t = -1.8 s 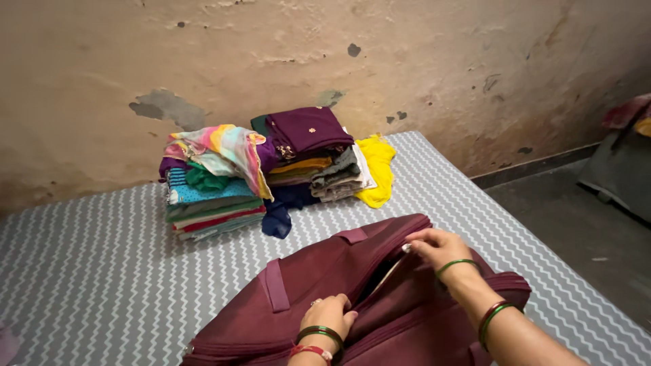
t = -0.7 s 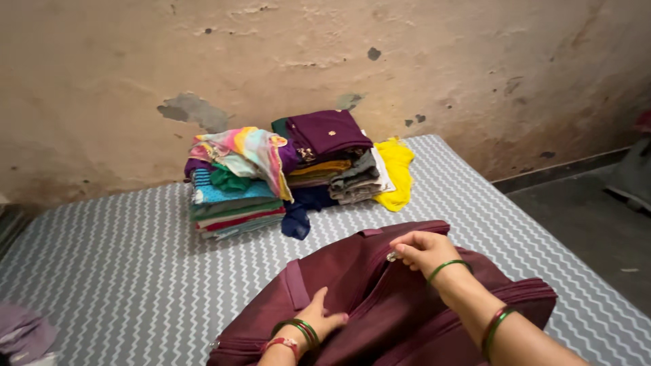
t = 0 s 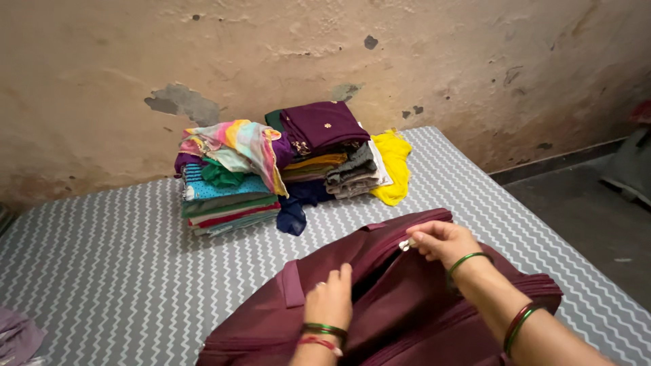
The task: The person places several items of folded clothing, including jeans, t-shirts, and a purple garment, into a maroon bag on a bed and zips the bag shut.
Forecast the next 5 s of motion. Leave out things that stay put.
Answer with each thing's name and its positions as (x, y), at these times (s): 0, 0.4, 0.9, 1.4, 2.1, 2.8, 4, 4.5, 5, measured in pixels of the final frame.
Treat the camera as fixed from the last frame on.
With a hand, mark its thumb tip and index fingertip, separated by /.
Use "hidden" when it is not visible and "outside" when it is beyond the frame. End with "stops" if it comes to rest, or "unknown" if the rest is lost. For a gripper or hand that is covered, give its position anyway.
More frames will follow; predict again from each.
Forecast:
maroon duffel bag: (387, 305) (379, 305) (379, 307) (383, 315) (375, 330) (368, 344) (361, 350) (351, 346) (343, 345)
left hand: (340, 285)/(344, 267) (308, 250)/(323, 237) (309, 287)/(318, 270) (224, 314)/(238, 293) (219, 339)/(222, 309) outside (222, 353)/(218, 345) (209, 355)/(218, 348) outside
right hand: (416, 235)/(410, 234) (391, 239)/(386, 237) (332, 263)/(328, 262) (289, 280)/(285, 280) (253, 296)/(250, 296) (204, 339)/(201, 337) (284, 353)/(263, 326) (283, 327)/(263, 314) (283, 314)/(269, 302)

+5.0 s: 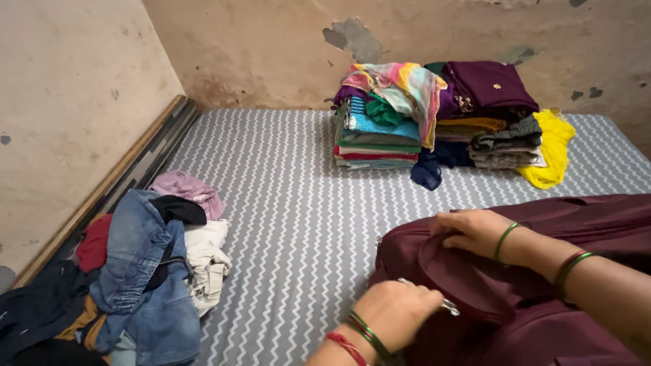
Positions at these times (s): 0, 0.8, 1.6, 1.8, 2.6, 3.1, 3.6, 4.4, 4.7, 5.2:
maroon duffel bag: (534, 283) (563, 299) (573, 308) (580, 307) (580, 304) (587, 304) (576, 299) (570, 292) (564, 286) (558, 283)
left hand: (424, 311)/(428, 307) (450, 313)/(442, 317) (446, 307)/(434, 310) (425, 281)/(427, 301) (409, 265)/(395, 250) (416, 283)/(412, 277) (512, 325)/(493, 318) (601, 360)/(566, 341) (590, 338)/(558, 327) (593, 322)/(563, 309)
right hand: (446, 244)/(432, 230) (506, 309)/(507, 301) (449, 313)/(457, 306) (456, 316)/(462, 312) (492, 317)/(497, 320) (530, 317)/(536, 320) (558, 318)/(564, 324) (624, 337)/(629, 328) (622, 317)/(628, 310) outside

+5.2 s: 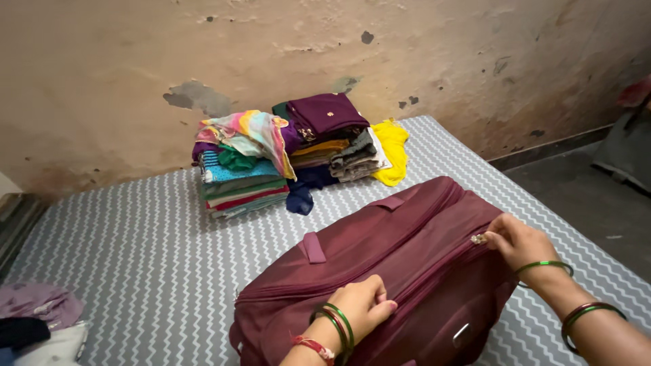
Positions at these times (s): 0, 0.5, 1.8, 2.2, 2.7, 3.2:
left hand: (395, 305)/(379, 301) (455, 260)/(434, 260) (444, 256)/(428, 259) stops
right hand: (484, 234)/(489, 233) (485, 229)/(485, 227) (505, 231)/(505, 236) (513, 221)/(514, 227) (500, 223)/(501, 230) (483, 227)/(483, 237)

